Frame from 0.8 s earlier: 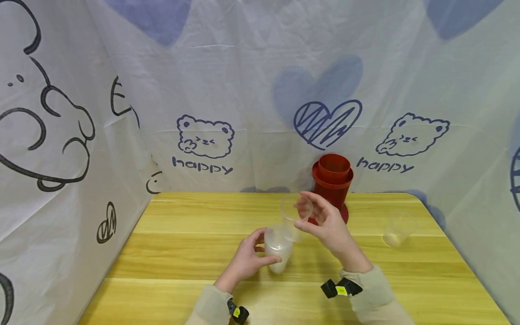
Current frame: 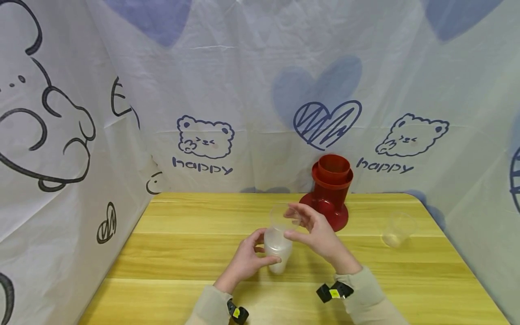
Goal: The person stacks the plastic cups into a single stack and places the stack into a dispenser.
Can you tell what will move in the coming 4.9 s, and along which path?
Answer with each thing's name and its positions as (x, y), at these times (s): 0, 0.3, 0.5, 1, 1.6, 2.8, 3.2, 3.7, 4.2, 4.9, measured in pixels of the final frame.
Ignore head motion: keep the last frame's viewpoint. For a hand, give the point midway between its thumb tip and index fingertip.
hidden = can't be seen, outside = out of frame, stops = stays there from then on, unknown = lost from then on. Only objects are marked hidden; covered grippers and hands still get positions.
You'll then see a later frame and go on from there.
clear plastic cup: (283, 226) (281, 229) (280, 232) (279, 236) (279, 240) (278, 241) (278, 241) hidden hidden hidden
right hand: (283, 215) (281, 218) (281, 220) (280, 225) (279, 229) (278, 230) (278, 231) (287, 230) (318, 220) (368, 203)

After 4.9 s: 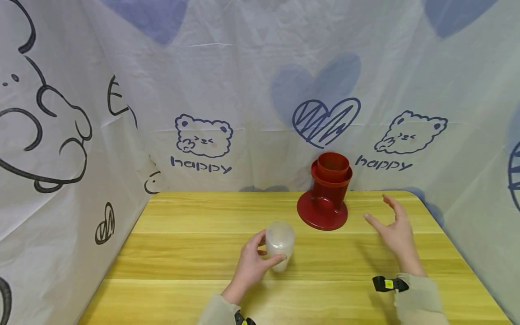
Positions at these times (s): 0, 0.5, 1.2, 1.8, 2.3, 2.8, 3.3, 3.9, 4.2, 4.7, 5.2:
clear plastic cup: (397, 228) (397, 228) (397, 228) (397, 228) (396, 228) (381, 228) (357, 224) (332, 215) (324, 216) (312, 215) (295, 213)
right hand: (368, 201) (388, 198) (398, 205) (393, 210) (391, 213) (378, 210) (353, 206) (330, 204) (321, 202) (306, 198) (291, 204)

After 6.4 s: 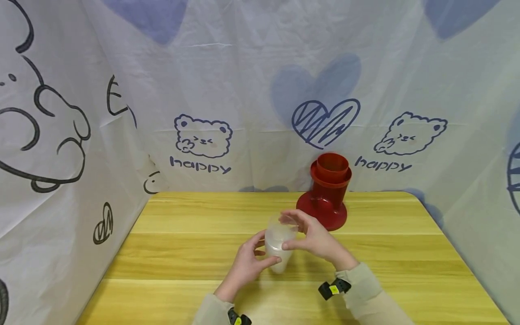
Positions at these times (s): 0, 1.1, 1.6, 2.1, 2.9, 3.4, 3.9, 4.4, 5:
stack of translucent plastic cups: (279, 249) (279, 249) (279, 248) (279, 248) (279, 248) (277, 248) (278, 247) (284, 244) (292, 231)
left hand: (274, 239) (274, 238) (275, 239) (274, 239) (271, 238) (269, 238) (270, 238) (275, 232) (283, 220)
right hand: (278, 224) (278, 229) (279, 230) (282, 231) (285, 236) (284, 237) (285, 235) (290, 229) (298, 217)

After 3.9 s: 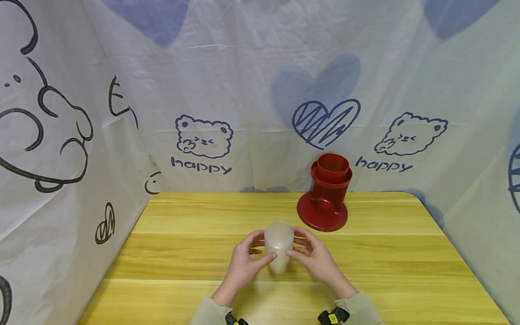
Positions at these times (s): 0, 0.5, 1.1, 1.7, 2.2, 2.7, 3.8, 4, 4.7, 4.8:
stack of translucent plastic cups: (279, 247) (285, 245) (293, 231) (301, 214) (310, 197) (317, 181) (328, 162) (330, 156) (336, 141) (336, 141)
left hand: (270, 238) (276, 232) (284, 220) (292, 203) (299, 188) (305, 172) unknown
right hand: (285, 235) (291, 230) (299, 217) (306, 202) (314, 187) (320, 170) (331, 149) (333, 144) (339, 131) (339, 130)

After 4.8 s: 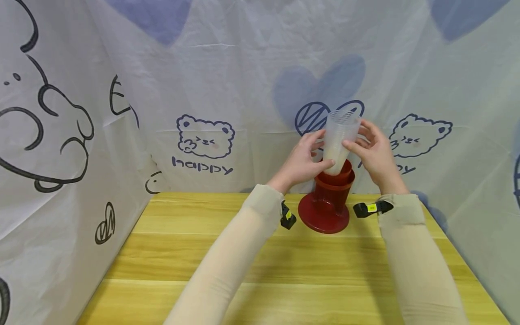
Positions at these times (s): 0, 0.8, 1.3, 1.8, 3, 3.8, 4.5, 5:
stack of translucent plastic cups: (340, 143) (343, 141) (341, 147) (340, 151) (337, 160) (336, 163) stops
left hand: (325, 146) (329, 147) (328, 156) (328, 160) (326, 173) stops
right hand: (342, 131) (345, 131) (343, 139) (342, 143) (339, 159) (341, 155) unknown

